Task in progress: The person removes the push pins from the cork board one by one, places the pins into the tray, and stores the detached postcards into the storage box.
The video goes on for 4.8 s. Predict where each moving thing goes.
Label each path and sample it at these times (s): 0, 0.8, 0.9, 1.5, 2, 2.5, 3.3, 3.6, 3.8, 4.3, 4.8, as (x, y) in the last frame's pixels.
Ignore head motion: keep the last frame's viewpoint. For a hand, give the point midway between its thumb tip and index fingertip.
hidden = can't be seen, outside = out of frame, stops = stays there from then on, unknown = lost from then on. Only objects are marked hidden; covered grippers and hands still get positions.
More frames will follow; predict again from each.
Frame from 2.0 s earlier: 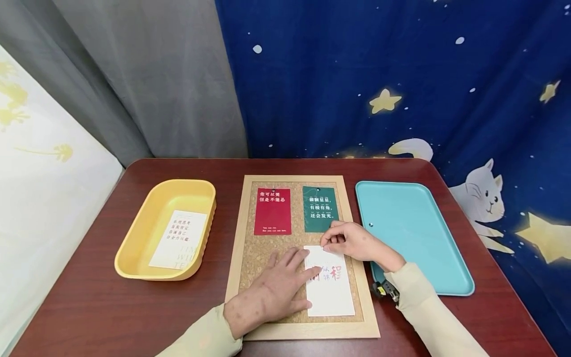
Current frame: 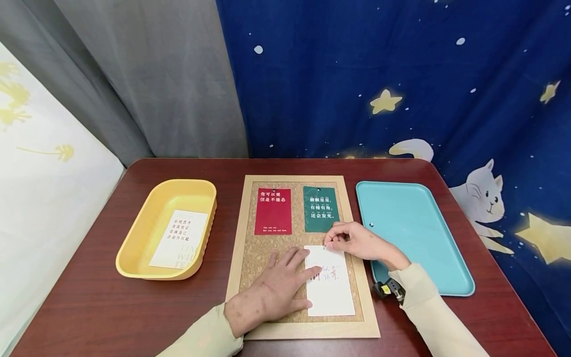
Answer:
small metal push pin: (326, 245) (334, 232) (336, 232) (345, 224) (352, 220) (359, 219) (369, 219) (371, 222) stops
right hand: (321, 247) (332, 233) (334, 231) (341, 227) (346, 221) (354, 219) (365, 218) (367, 221) stops

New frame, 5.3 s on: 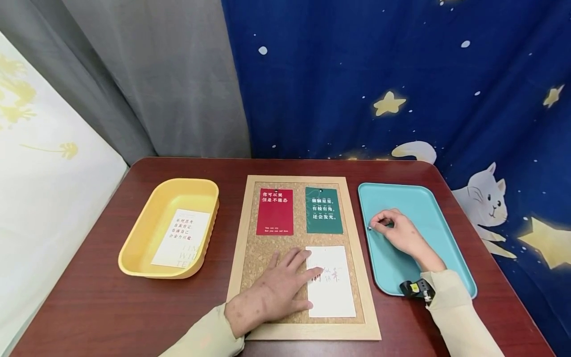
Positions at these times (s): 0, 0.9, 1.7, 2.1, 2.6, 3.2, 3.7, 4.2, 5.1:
right hand: (367, 224) (347, 220) (339, 224) stops

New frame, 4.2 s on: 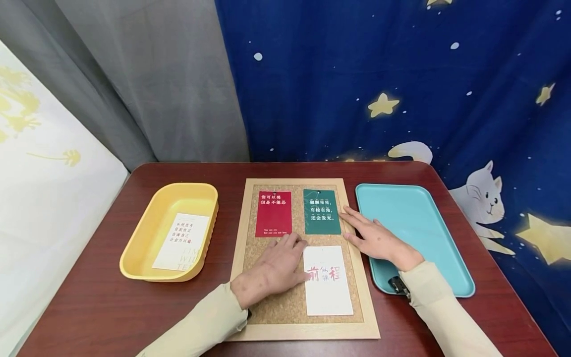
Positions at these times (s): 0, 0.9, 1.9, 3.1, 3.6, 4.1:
white postcard with large red and blue calligraphy: (327, 281) (324, 280) (322, 270) (290, 251) (279, 245) (265, 235)
left hand: (304, 260) (303, 262) (302, 249) (277, 224) (261, 217) (245, 209)

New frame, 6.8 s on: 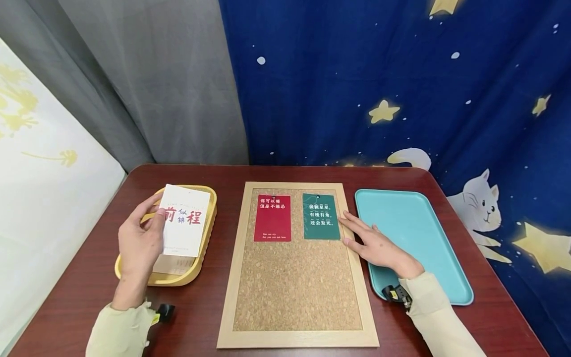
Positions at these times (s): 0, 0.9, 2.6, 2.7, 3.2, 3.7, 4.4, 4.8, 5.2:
white postcard with large red and blue calligraphy: (181, 221) (174, 231) (183, 236) (183, 237) (182, 243) stops
left hand: (154, 201) (147, 210) (153, 220) (153, 220) (155, 221) (159, 217) (185, 204) (207, 204) (233, 210)

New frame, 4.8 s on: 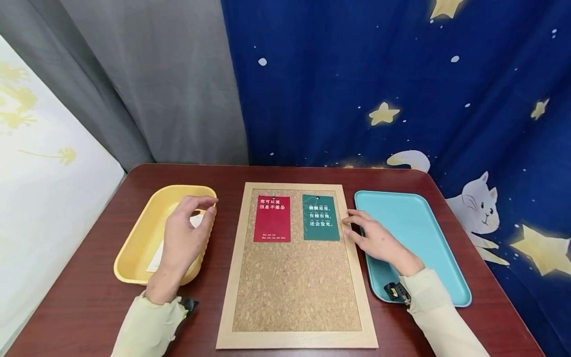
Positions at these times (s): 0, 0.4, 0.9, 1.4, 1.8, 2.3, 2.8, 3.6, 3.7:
left hand: (208, 205) (234, 211) (267, 223) (276, 226) (283, 226) (290, 223) (303, 227) (310, 233) (310, 234)
right hand: (339, 226) (340, 220) (335, 215) (333, 210) (332, 208) (330, 206) (328, 204) (324, 204) (323, 204)

